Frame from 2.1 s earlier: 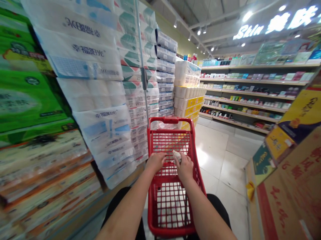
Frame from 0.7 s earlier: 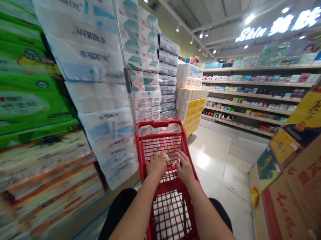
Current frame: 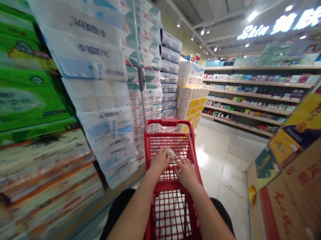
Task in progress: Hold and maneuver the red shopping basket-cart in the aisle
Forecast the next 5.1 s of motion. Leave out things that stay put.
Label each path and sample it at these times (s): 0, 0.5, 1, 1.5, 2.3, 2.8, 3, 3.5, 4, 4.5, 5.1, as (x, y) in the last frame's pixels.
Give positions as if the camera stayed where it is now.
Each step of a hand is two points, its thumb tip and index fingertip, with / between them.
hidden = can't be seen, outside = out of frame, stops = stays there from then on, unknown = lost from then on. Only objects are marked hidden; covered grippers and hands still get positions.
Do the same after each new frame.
red shopping basket-cart: (171, 179) (172, 186) (173, 185) (173, 183) (173, 184) (175, 184) (175, 185) (175, 185) (172, 186) (172, 188) (171, 185)
crumpled white cloth: (171, 155) (170, 159) (168, 164) (171, 164) (170, 163) (167, 162) (171, 163) (172, 168) (172, 166) (169, 169) (175, 165)
left hand: (168, 158)/(170, 147) (165, 162)/(170, 151) (170, 177)/(173, 167) (168, 175)/(173, 166) (168, 177)/(174, 166) (166, 175)/(172, 164) (169, 176)/(174, 163) (174, 176)/(178, 164) (174, 173)/(171, 163) (169, 172)/(162, 161) (166, 166)/(164, 158)
right hand: (176, 167)/(174, 160) (172, 192)/(172, 175) (183, 188)/(179, 170) (185, 182)/(180, 168) unknown

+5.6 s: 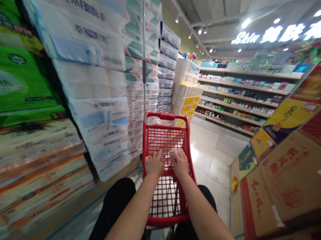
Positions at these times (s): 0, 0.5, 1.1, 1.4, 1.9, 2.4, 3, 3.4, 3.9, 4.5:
crumpled white cloth: (174, 153) (173, 156) (170, 158) (170, 158) (173, 157) (170, 160) (175, 155) (171, 157) (170, 159) (175, 157)
left hand: (164, 155)/(161, 150) (165, 156)/(162, 156) stops
right hand: (173, 158)/(171, 152) (175, 159)/(169, 154) (170, 161)/(168, 152) (171, 162)/(167, 155) (173, 162)/(168, 158) (172, 162)/(168, 155) (173, 162)/(169, 156) (172, 164)/(167, 156) (172, 165)/(167, 158) (175, 165)/(171, 153)

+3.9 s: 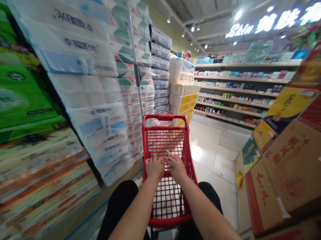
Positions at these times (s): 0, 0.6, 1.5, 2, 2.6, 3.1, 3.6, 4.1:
crumpled white cloth: (169, 159) (174, 156) (168, 166) (171, 159) (172, 155) (172, 161) (172, 151) (175, 147)
left hand: (164, 158)/(162, 158) (165, 158)/(163, 158) (165, 158)/(162, 158) (164, 159)/(162, 159) (162, 161)/(162, 159) (157, 162)/(161, 160) (155, 162)/(160, 160) (156, 160)/(157, 154)
right hand: (172, 164)/(166, 158) (174, 164)/(170, 152) (170, 168)/(164, 164) (174, 165)/(168, 157) (176, 165)/(169, 155) (175, 166)/(167, 157) (175, 157)/(169, 148) (174, 156)/(171, 148)

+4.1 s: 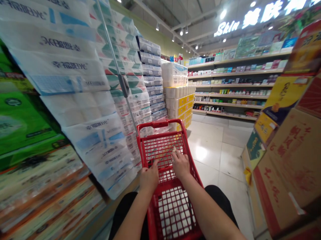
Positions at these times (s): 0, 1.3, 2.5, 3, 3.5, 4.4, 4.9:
crumpled white cloth: (175, 152) (167, 159) (172, 155) (170, 159) (169, 161) (170, 159) (167, 162)
left hand: (157, 167)/(158, 161) (159, 160)/(160, 154) stops
right hand: (175, 160)/(171, 153) (174, 168)/(165, 161) (174, 163)/(169, 155) (172, 164)/(168, 156) (171, 165)/(167, 158) (172, 164)/(169, 156) (170, 167)/(166, 160)

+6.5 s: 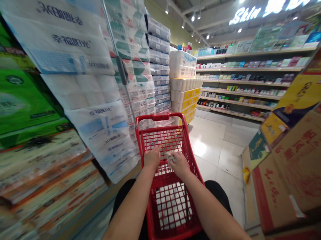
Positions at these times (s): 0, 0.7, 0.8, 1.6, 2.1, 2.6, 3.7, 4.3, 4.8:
crumpled white cloth: (170, 158) (165, 168) (161, 175) (169, 163) (173, 159) (167, 162) (167, 165) (174, 158) (167, 165)
right hand: (170, 163)/(168, 158) (165, 171)/(164, 168) (162, 175)/(162, 172) (170, 165)/(170, 162) (173, 162)/(173, 159) (170, 163)/(169, 159) (171, 164)/(169, 160) (175, 160)/(174, 158) (171, 164)/(169, 161)

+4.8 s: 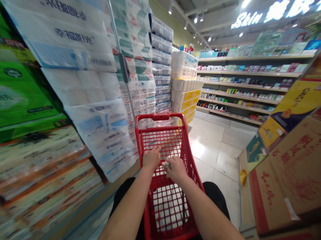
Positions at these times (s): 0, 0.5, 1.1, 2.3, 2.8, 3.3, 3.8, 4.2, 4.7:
crumpled white cloth: (167, 165) (169, 160) (171, 164) (167, 165) (172, 156) (168, 165) (170, 160) (174, 155) (170, 162)
right hand: (170, 164)/(169, 160) (173, 160)/(170, 156) (174, 161)/(172, 158) (172, 162)/(169, 157) (175, 159)/(172, 154) (173, 161)/(170, 157) (175, 159)/(172, 152) (177, 158)/(175, 149) (175, 159)/(172, 155)

